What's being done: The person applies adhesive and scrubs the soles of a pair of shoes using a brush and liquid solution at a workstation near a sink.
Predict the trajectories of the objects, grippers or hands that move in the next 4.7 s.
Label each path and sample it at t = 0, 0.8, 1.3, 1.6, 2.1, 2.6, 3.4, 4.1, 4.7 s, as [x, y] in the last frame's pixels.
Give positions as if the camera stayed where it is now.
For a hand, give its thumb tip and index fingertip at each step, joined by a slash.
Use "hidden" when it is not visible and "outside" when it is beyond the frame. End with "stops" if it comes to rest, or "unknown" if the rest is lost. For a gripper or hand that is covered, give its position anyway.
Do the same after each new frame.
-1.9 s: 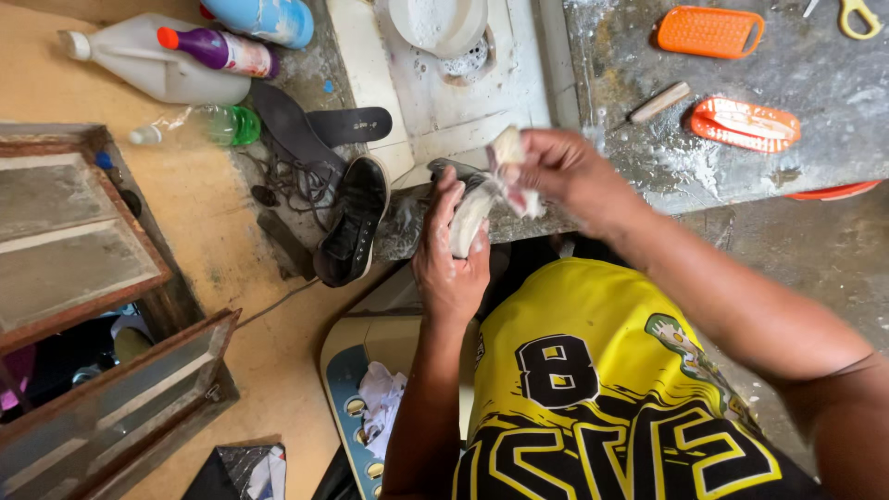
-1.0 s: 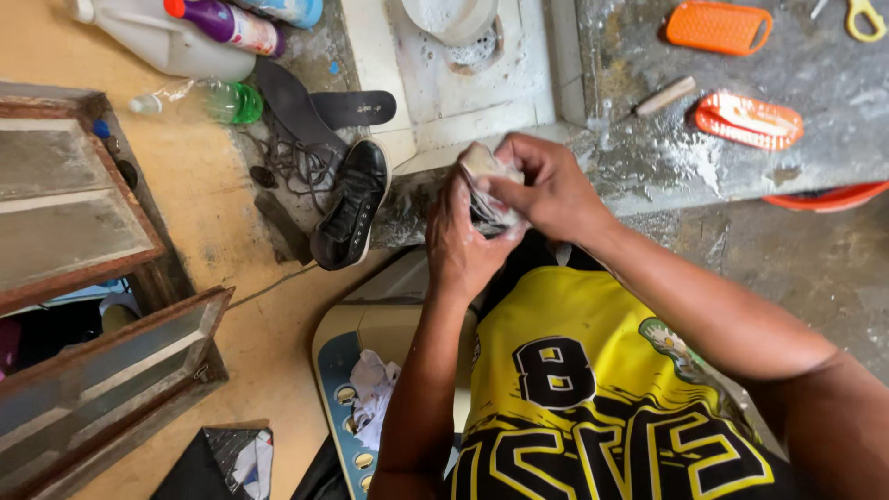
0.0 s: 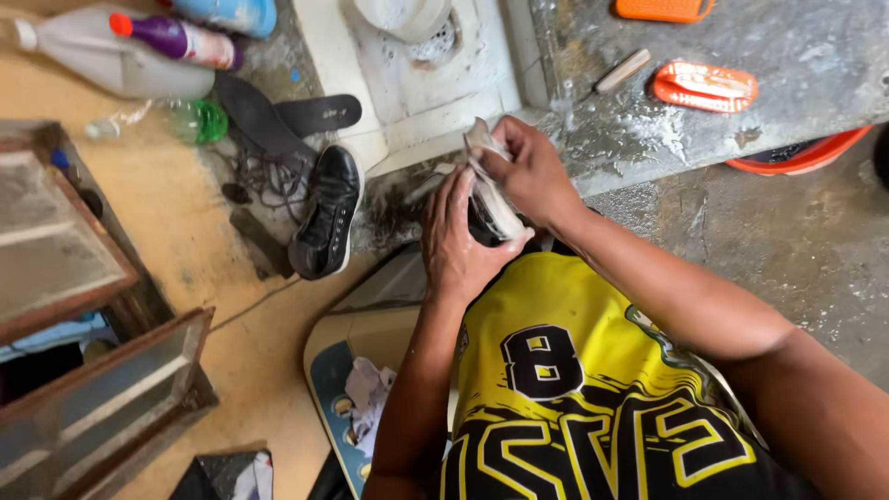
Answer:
black sneaker with cream sole: [493, 211] [421, 197] [419, 209] [402, 213] [385, 218] [394, 208] [392, 207] [394, 222] [401, 224]
folded piece of sandpaper: [482, 144] [457, 194] [400, 159] [390, 176] [404, 212] [440, 206] [455, 223] [431, 244] [481, 187]
left hand: [522, 233]/[465, 169] [460, 222]/[403, 157] [452, 237]/[386, 176] [443, 234]/[379, 177] [434, 230]/[380, 176] [428, 245]/[369, 184] [401, 255]/[349, 192] [397, 267]/[346, 211] [398, 280]/[350, 223]
right hand: [479, 154]/[491, 161] [440, 198]/[458, 192] [397, 178]/[425, 181] [385, 187]/[413, 186] [389, 207]/[414, 203] [415, 216]/[441, 205] [439, 223]/[446, 219] [433, 235]/[438, 224] [483, 180]/[484, 173]

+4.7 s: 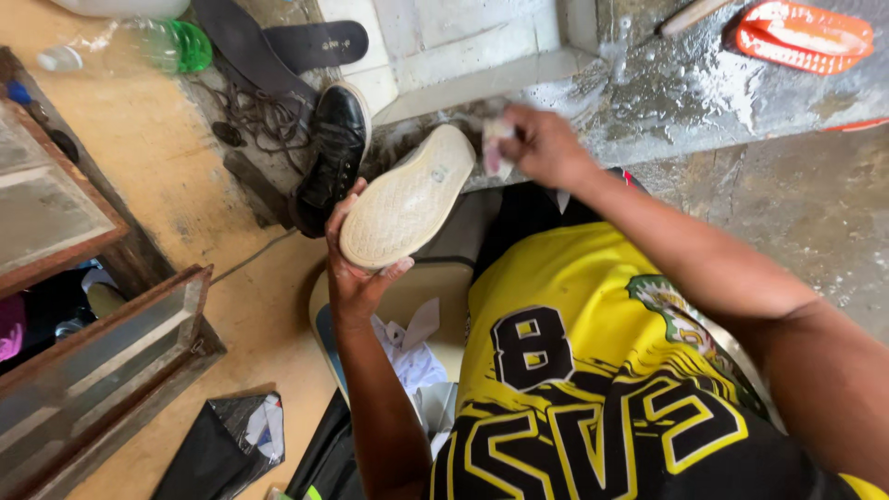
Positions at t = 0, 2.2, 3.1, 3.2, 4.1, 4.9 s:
black sneaker with cream sole: [410, 199] [365, 204] [400, 209] [399, 216] [405, 170] [396, 207]
folded piece of sandpaper: [496, 146] [611, 106] stops
orange scrub brush with white bristles: [803, 36] hidden [414, 134] [384, 135] [360, 227] [449, 167]
left hand: [407, 262]/[351, 197] [388, 240]/[319, 184] [408, 257]/[345, 202] [409, 256]/[347, 203] [409, 246]/[345, 192] [409, 249]/[341, 194]

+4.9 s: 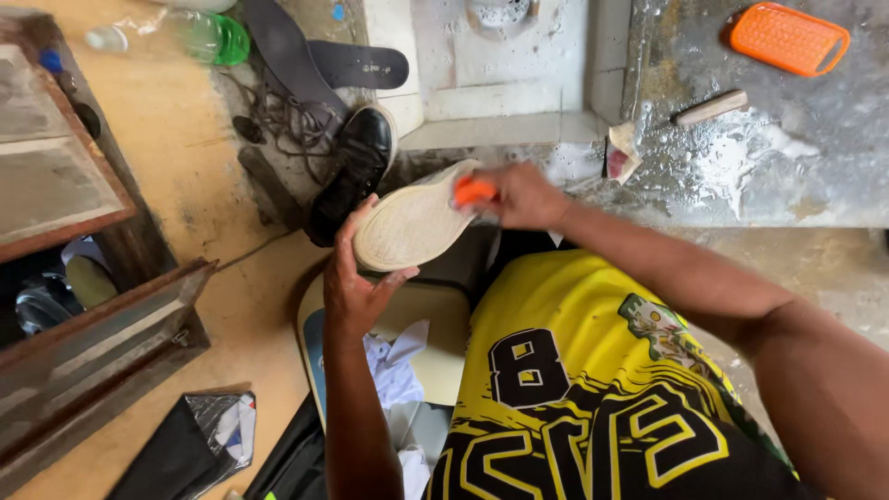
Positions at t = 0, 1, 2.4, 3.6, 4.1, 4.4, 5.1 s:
black sneaker with cream sole: [414, 222] [478, 165] [419, 221] [425, 220] [426, 246] [424, 245] [436, 231]
orange scrub brush with white bristles: [474, 192] [382, 231] [509, 139] [746, 169] stops
awl with wooden handle: [710, 107] [710, 107] [710, 107] [627, 143] [408, 227] [408, 229] [436, 195]
left hand: [420, 264]/[363, 203] [431, 267]/[397, 222] [403, 266]/[349, 205] [426, 275]/[385, 205] [447, 273]/[402, 197] [448, 272]/[400, 193] [449, 266]/[405, 189]
right hand: [456, 210]/[451, 190] [403, 241]/[401, 212] [470, 150]/[490, 126] [624, 150]/[600, 120] [440, 232]/[421, 218] [434, 234]/[418, 223] [443, 206]/[435, 197]

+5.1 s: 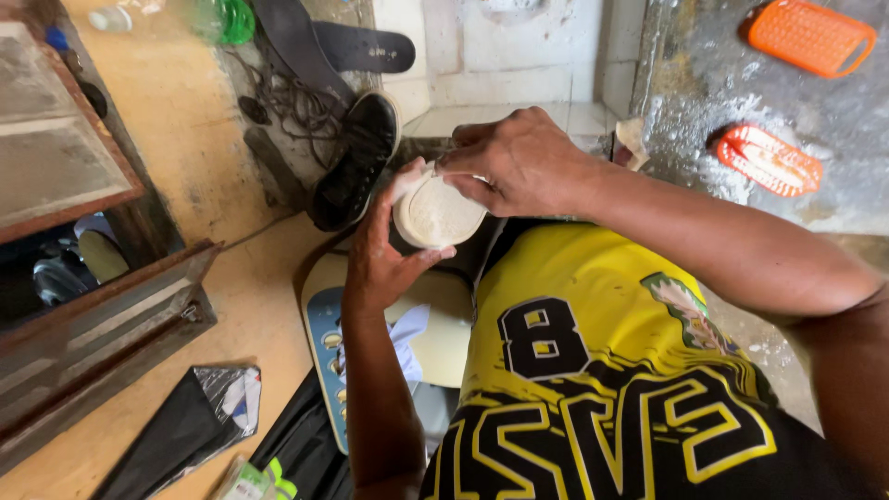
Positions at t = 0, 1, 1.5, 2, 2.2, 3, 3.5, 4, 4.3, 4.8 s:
black sneaker with cream sole: [440, 210] [415, 182] [432, 183] [413, 192] [400, 207] [399, 218] [419, 211] [428, 192] stops
awl with wooden handle: [442, 171] [462, 198] [471, 210] [424, 199] [396, 204] [393, 209] hidden hidden hidden hidden
left hand: [452, 247]/[409, 165] [452, 229]/[399, 148] [436, 228]/[382, 149] [429, 243]/[385, 164] [429, 243]/[386, 164] [431, 247]/[392, 167] [430, 247]/[390, 169] [419, 244]/[375, 169] stops
right hand: [448, 184]/[440, 175] [432, 200]/[417, 193] [483, 215]/[473, 206] [443, 209]/[429, 196] [422, 214]/[402, 203] [417, 212]/[401, 202] [431, 186]/[418, 177] [483, 162]/[478, 153] [511, 147]/[511, 145] [485, 161]/[477, 153]

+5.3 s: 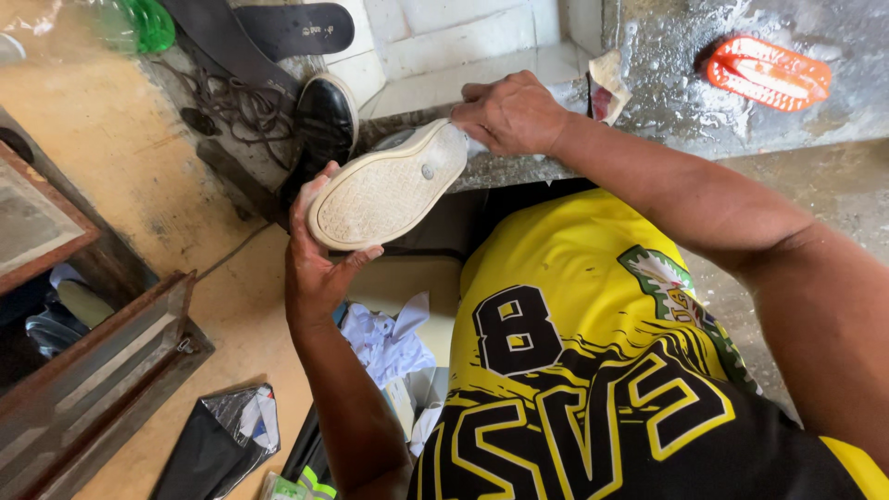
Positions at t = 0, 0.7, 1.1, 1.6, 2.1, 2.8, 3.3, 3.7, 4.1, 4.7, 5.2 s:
black sneaker with cream sole: [390, 187] [388, 186] [393, 198] [393, 198] [394, 201] [389, 228] [383, 204] [377, 197] [368, 194] [381, 188] [401, 174]
orange scrub brush with white bristles: [767, 72] [767, 72] [767, 72] [767, 72] [767, 72] [767, 72] [767, 72] [767, 72] [767, 72] [767, 72] [749, 88]
awl with wooden handle: hidden hidden hidden hidden hidden hidden hidden hidden hidden [796, 24] [867, 27]
left hand: [381, 246]/[318, 175] [388, 244]/[318, 175] [396, 251]/[329, 188] [396, 251]/[331, 193] [401, 248]/[332, 188] [406, 254]/[342, 189] [384, 259]/[328, 193] [380, 250]/[320, 183] [373, 248]/[312, 182] [361, 254]/[301, 193] [401, 222]/[329, 168]
right hand: [468, 127]/[463, 119] [474, 163]/[476, 162] [466, 189]/[466, 188] [461, 198]/[458, 197] [446, 232]/[444, 232] [385, 202]/[379, 205] [438, 162]/[433, 156] [416, 179]/[409, 171] [404, 195]/[396, 186] [795, 53]/[797, 38] [746, 114]/[771, 82]

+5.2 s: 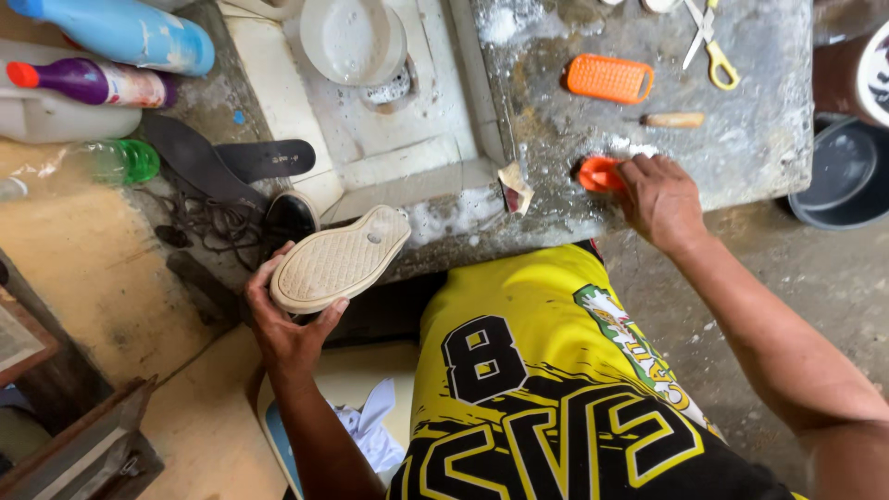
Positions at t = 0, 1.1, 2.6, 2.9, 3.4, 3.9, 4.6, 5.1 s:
black sneaker with cream sole: [340, 260] [338, 287] [324, 286] [328, 287] [339, 274] [331, 285] [326, 293] [336, 292]
orange scrub brush with white bristles: [604, 174] [365, 234] [338, 256] [350, 255] [335, 184] [314, 224] [348, 276] [381, 252]
left hand: [343, 300]/[277, 260] [362, 323]/[283, 282] [357, 314]/[284, 279] [356, 313]/[284, 284] [354, 320]/[286, 295] [354, 314]/[280, 289] [359, 309]/[284, 279] [362, 312]/[283, 278]
right hand: [608, 192]/[617, 169] [348, 271]/[331, 256] [320, 284]/[315, 273] [343, 275]/[336, 262] [330, 222]/[333, 210] [313, 243]/[309, 238] [355, 291]/[348, 276] [364, 277]/[355, 259]

